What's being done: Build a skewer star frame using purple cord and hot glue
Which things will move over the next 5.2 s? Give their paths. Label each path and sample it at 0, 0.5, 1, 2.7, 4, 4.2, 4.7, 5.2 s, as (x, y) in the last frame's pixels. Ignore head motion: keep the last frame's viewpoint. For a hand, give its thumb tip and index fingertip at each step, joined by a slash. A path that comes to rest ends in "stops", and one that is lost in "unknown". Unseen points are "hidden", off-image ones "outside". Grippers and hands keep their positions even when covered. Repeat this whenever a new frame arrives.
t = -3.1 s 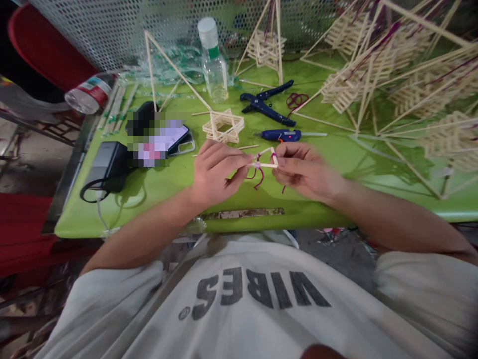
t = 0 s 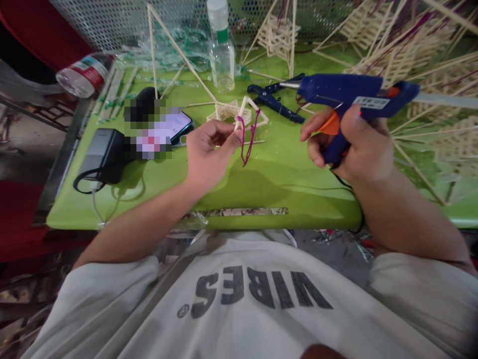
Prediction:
small skewer triangle with purple cord: (250, 115) (241, 111) (227, 101) (242, 114) (255, 119) stops
blue hot glue gun: (350, 96) (347, 98) (333, 96) (389, 80) (339, 121) stops
left hand: (247, 132)/(237, 137) (238, 124)/(230, 131) (224, 113)/(217, 125) (238, 123)/(230, 132) (245, 129)/(239, 137) stops
right hand: (344, 106)/(319, 130) (355, 97)/(316, 134) (328, 88)/(321, 111) (360, 82)/(334, 93) (336, 137)/(329, 143) (333, 136)/(328, 143) stops

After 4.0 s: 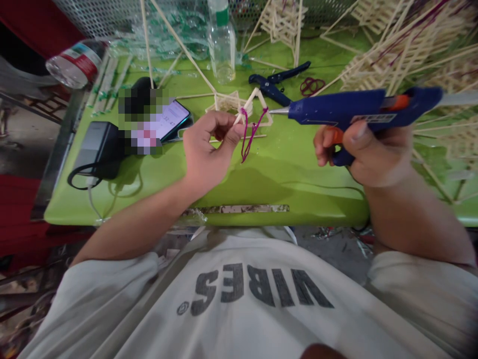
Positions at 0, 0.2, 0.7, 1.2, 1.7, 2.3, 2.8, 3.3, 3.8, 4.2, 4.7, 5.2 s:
left hand: (245, 122)/(239, 131) (247, 124)/(241, 131) (246, 123)/(239, 133) (246, 125)/(240, 132) (249, 128)/(240, 132) (243, 121)/(235, 126) (244, 128)/(239, 128) (246, 128)/(240, 129) (247, 129)/(243, 130) (246, 128)/(241, 132) (248, 130)/(241, 132) (251, 134)/(246, 132)
right hand: (347, 131)/(337, 138) (343, 130)/(335, 137) (339, 132)/(336, 134) (340, 133)/(334, 136) (342, 126)/(329, 132) (349, 128)/(327, 134) (346, 130)/(331, 137) (348, 132)/(330, 143) (343, 133)/(330, 142) (341, 133)/(330, 142) (343, 134)/(334, 142) (336, 125)/(326, 133)

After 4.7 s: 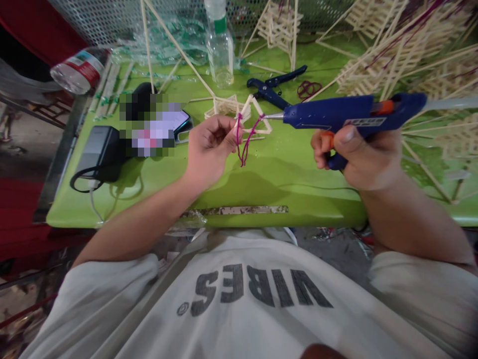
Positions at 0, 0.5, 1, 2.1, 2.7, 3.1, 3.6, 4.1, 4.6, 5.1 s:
small skewer triangle with purple cord: (252, 117) (255, 122) (261, 143) stops
blue hot glue gun: (349, 114) (345, 111) (364, 94) (366, 114) (362, 114) (359, 113) (358, 115) (362, 113) (356, 116) (359, 117)
left hand: (245, 133)/(239, 135) (248, 137)/(244, 135) (253, 149)/(252, 140) (235, 146)/(235, 139) (236, 147)/(229, 140) (238, 147)/(232, 142) (236, 148)/(234, 143) (238, 144)/(242, 143) (239, 145)/(239, 144) (236, 145)/(231, 141)
right hand: (336, 136)/(329, 144) (330, 127)/(321, 135) (356, 109)/(339, 116) (364, 129)/(347, 146) (359, 135)/(358, 137) (354, 134)/(355, 139) (354, 134)/(354, 143) (357, 132)/(349, 140) (351, 132)/(340, 143) (353, 135)/(342, 146)

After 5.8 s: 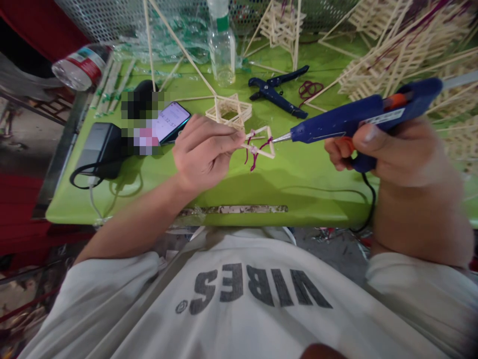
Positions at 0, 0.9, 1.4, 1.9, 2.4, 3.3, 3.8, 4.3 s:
small skewer triangle with purple cord: (261, 143) (262, 144) (249, 110) (252, 113) (252, 114) (254, 120) (252, 109) (269, 142)
blue hot glue gun: (359, 118) (357, 113) (368, 100) (352, 114) (348, 118) (355, 111) (370, 99) (349, 96)
left hand: (238, 146)/(233, 140) (237, 144)/(232, 142) (234, 123)/(228, 121) (240, 129)/(232, 122) (240, 132)/(233, 124) (240, 134)/(233, 125) (239, 127)/(234, 122) (249, 149)/(251, 142)
right hand: (349, 137)/(349, 145) (349, 133)/(349, 137) (359, 118)/(341, 122) (343, 130)/(326, 145) (338, 141)/(328, 145) (349, 128)/(333, 141) (362, 112)/(344, 119) (306, 123)/(314, 127)

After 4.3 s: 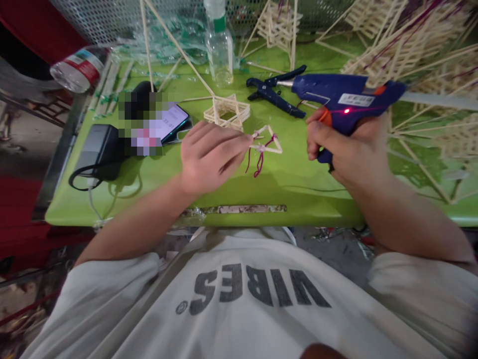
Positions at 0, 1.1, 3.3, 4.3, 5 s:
small skewer triangle with purple cord: (267, 142) (245, 137) stops
blue hot glue gun: (345, 96) (311, 130) (309, 129) (314, 129) (314, 128)
left hand: (247, 149)/(249, 142) (237, 134)/(237, 130) (238, 142)/(248, 136) (233, 137)/(244, 131) (232, 138)/(245, 131)
right hand: (303, 123)/(311, 126) (296, 150)/(294, 149) (297, 146)/(300, 151) stops

